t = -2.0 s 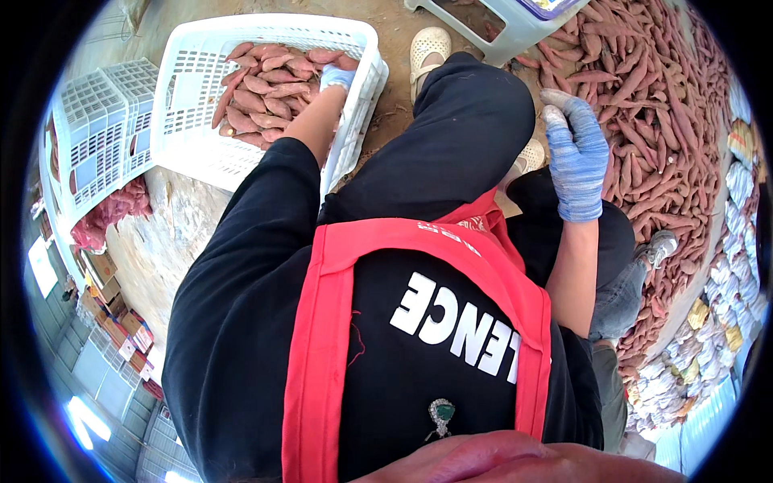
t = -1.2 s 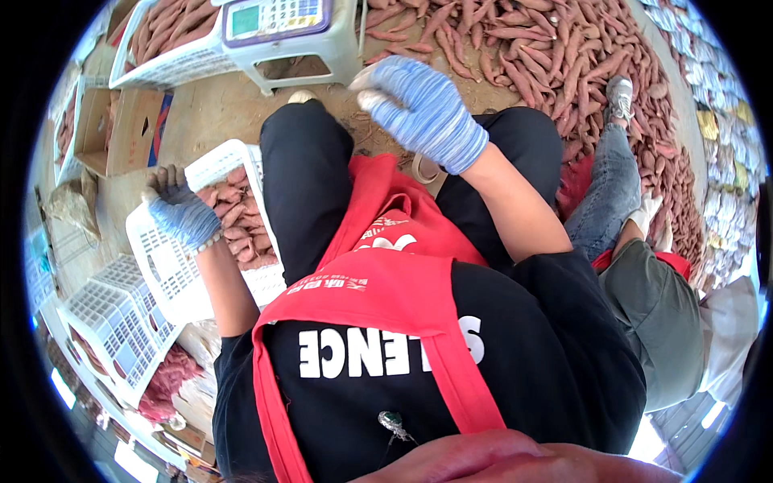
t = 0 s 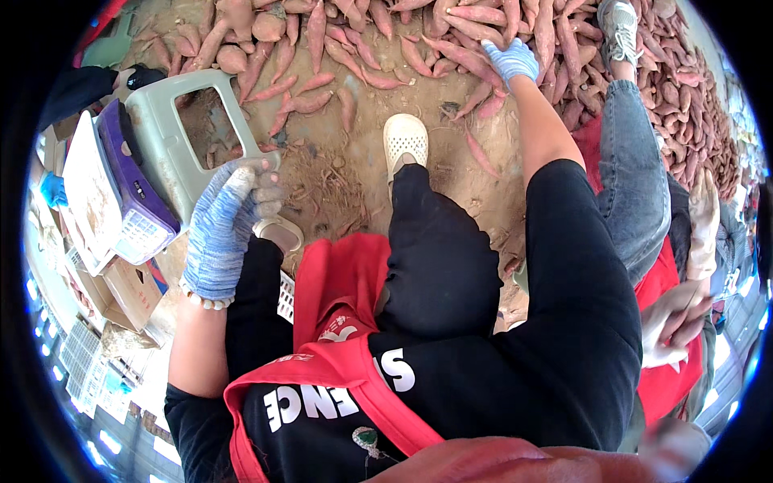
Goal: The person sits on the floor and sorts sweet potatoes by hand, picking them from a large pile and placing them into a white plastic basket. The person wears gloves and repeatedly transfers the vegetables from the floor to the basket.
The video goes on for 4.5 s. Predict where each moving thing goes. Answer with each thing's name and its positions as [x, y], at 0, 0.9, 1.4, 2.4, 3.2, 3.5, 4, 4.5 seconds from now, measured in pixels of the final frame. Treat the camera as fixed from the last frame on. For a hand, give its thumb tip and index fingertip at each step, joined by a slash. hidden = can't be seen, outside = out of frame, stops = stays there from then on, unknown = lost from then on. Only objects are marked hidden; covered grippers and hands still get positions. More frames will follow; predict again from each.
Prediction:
plump tapered sweet potato: hidden [445, 63] [222, 144] [224, 166] [202, 194] [169, 355] [245, 357] [249, 320]
thin long-tailed sweet potato: hidden [431, 86] [232, 128] [250, 189] [267, 231] [210, 332] [268, 337] [294, 301]
long reddish sweet potato: [465, 60] [465, 60] [465, 60] [465, 60] [411, 89] [423, 70] [237, 9] [213, 138]
orange-brown sweet potato: hidden [490, 106] [490, 106] [483, 98] [434, 101] hidden hidden hidden
left hand: [243, 171]/[265, 162] [271, 185]/[291, 177] [235, 125]/[242, 116] [217, 147]/[237, 134] [177, 183]/[211, 141] [115, 405]/[96, 361] [235, 352]/[240, 340] [272, 308]/[271, 317]
right hand: [488, 43]/[514, 42] [438, 87]/[439, 93] [276, 199]/[299, 161] [471, 119]/[483, 120] [432, 110]/[438, 106] [440, 115]/[445, 109] [298, 46]/[310, 51] [245, 178]/[249, 167]

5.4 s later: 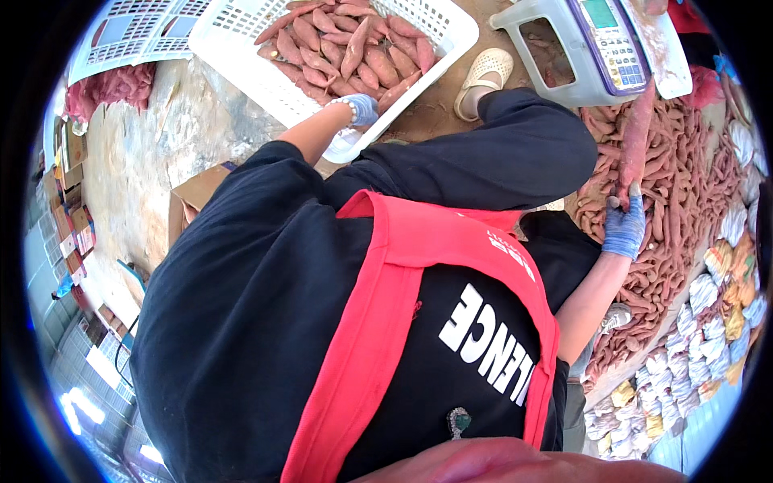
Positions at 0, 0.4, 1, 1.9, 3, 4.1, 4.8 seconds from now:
long reddish sweet potato: [635, 139] [631, 119] [608, 117] [369, 26] [374, 60] hidden hidden
orange-brown sweet potato: hidden hidden [626, 139] [388, 9] [354, 64] [371, 49] hidden
left hand: [375, 117]/[372, 115] [354, 54]/[337, 43] [357, 72]/[350, 77] [351, 1]/outside [376, 68]/[343, 66] [381, 53]/[352, 46] [354, 46]/[351, 45]
right hand: [636, 183]/[631, 181] [634, 172]/[628, 165] [616, 166]/[613, 158] [421, 55]/[436, 40] [459, 65]/[460, 52] [450, 67]/[454, 57] [566, 71]/[570, 55]

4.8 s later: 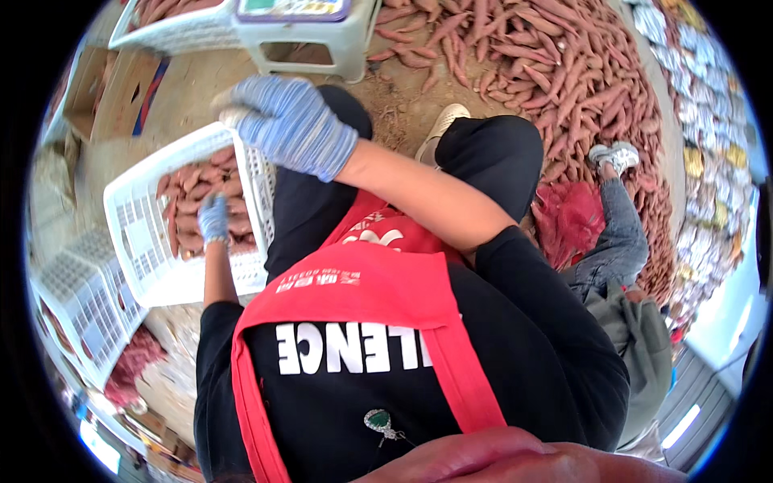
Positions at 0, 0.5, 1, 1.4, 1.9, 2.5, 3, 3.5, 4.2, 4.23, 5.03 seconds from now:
long pointed red sweet potato: hidden hidden hidden [529, 63] [531, 63] [526, 63] [485, 72] [465, 13] [461, 20] [466, 20] [469, 16]
thick curved sweet potato: hidden hidden hidden hidden hidden hidden [497, 67] [450, 32] [445, 40] [449, 39] [457, 40]
left hand: [218, 195]/[217, 194] outside [482, 7]/[466, 8] [482, 14]/[466, 14] [473, 21]/[454, 22] [482, 29]/[462, 32] [471, 35]/[461, 37] [460, 3]/[431, 13] outside/[436, 1] outside/[438, 0] outside/[443, 3]
right hand: [229, 121]/[224, 105] [497, 67]/[499, 78] [508, 57]/[514, 53] [512, 60]/[518, 63] [516, 54]/[529, 84] [515, 52]/[518, 74] [479, 68]/[471, 74] [456, 51]/[447, 18] [521, 76]/[528, 85] [518, 78]/[523, 85] [546, 63]/[550, 72]

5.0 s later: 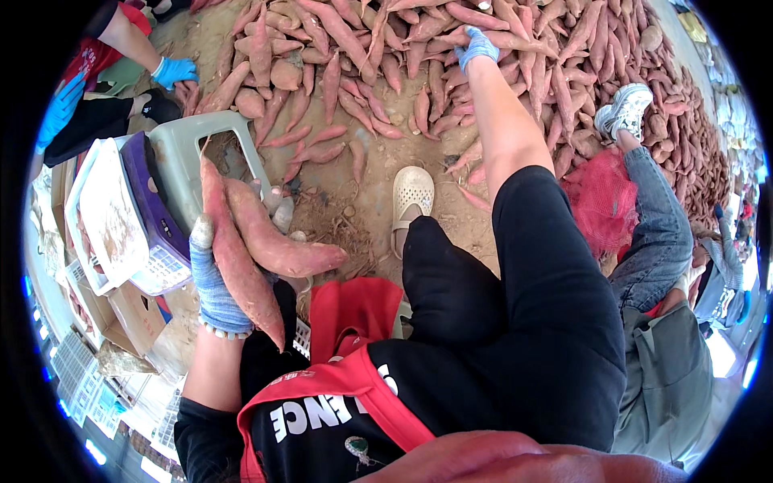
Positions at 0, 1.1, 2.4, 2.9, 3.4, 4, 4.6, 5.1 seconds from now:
long pointed red sweet potato: [239, 260] [234, 452] [243, 444] [243, 444] [243, 444] hidden hidden hidden
thick curved sweet potato: [275, 244] [201, 401] hidden hidden hidden hidden hidden hidden
tan oblong sweet potato: hidden [363, 51] [204, 406] [233, 383] [245, 376] hidden hidden hidden
slender pink sweet potato: [477, 18] [310, 83] [182, 384] [227, 374] [227, 359] hidden hidden hidden
long orange-pink sweet potato: hidden hidden hidden hidden hidden [485, 130] [483, 99] [442, 102]
left hand: [192, 219]/[235, 177] [188, 433]/[170, 386] [213, 416]/[204, 384] [230, 371]/[241, 374] [256, 349]/[254, 354] [167, 403]/[143, 380] [274, 239]/[276, 211] [296, 239]/[296, 209]
right hand: [466, 28]/[480, 33] [400, 132]/[380, 96] [220, 398]/[195, 379] [248, 410]/[224, 401] [219, 404]/[198, 404] [505, 121]/[504, 114] [481, 104]/[490, 110] [415, 114]/[422, 115]

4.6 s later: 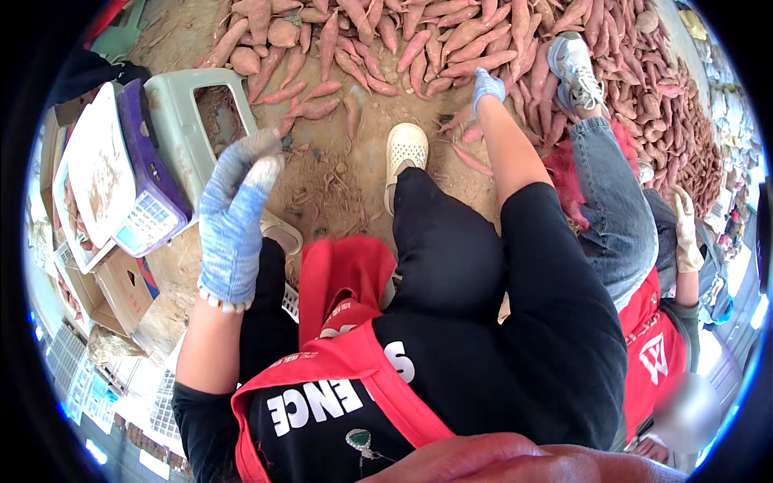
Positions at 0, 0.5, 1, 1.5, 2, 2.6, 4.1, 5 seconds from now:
long orange-pink sweet potato: [478, 64] [438, 64] [266, 120] [285, 130] [285, 130] [276, 107] [297, 88] [178, 353]
smooth pink sweet potato: hidden hidden hidden [518, 20] [513, 35] [369, 50] [321, 107] [201, 332]
small sweet potato: hidden hidden [483, 127] [483, 127] [483, 127] [483, 127] [470, 136] hidden
left hand: [271, 164]/[274, 138] [293, 168]/[294, 143] [287, 151]/[285, 141] [292, 152]/[299, 157] [291, 150]/[298, 150] [294, 136]/[285, 118] [273, 111]/[291, 99] [191, 368]/[196, 328]
right hand: [476, 68]/[484, 75] [411, 73]/[418, 76] [309, 98]/[317, 73] [507, 49]/[525, 51] [494, 55]/[529, 65] [371, 99]/[374, 88] [490, 117]/[486, 122] [490, 126]/[478, 128]

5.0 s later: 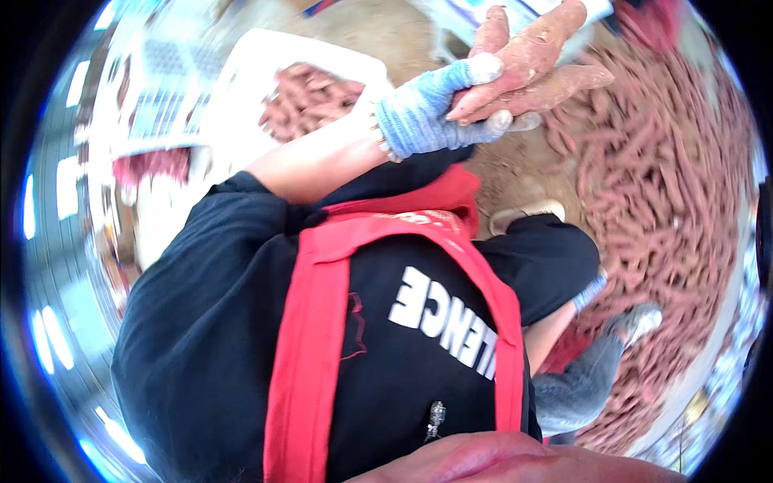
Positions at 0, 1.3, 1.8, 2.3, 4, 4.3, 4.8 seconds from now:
long orange-pink sweet potato: [522, 58] [274, 130] [273, 117] [288, 129] hidden hidden hidden
smooth pink sweet potato: [546, 92] [290, 123] hidden hidden hidden hidden hidden
left hand: [486, 62]/[508, 75] [301, 127]/[291, 139] [282, 112]/[278, 119] [312, 118]/[314, 119] [334, 89]/[335, 88] outside [606, 84]/[610, 94]
right hand: [598, 270]/[592, 263] [657, 155]/[649, 151] [651, 152]/[643, 151] [644, 147]/[640, 145] [514, 77]/[516, 60] [573, 167]/[582, 181] [612, 176]/[617, 182]

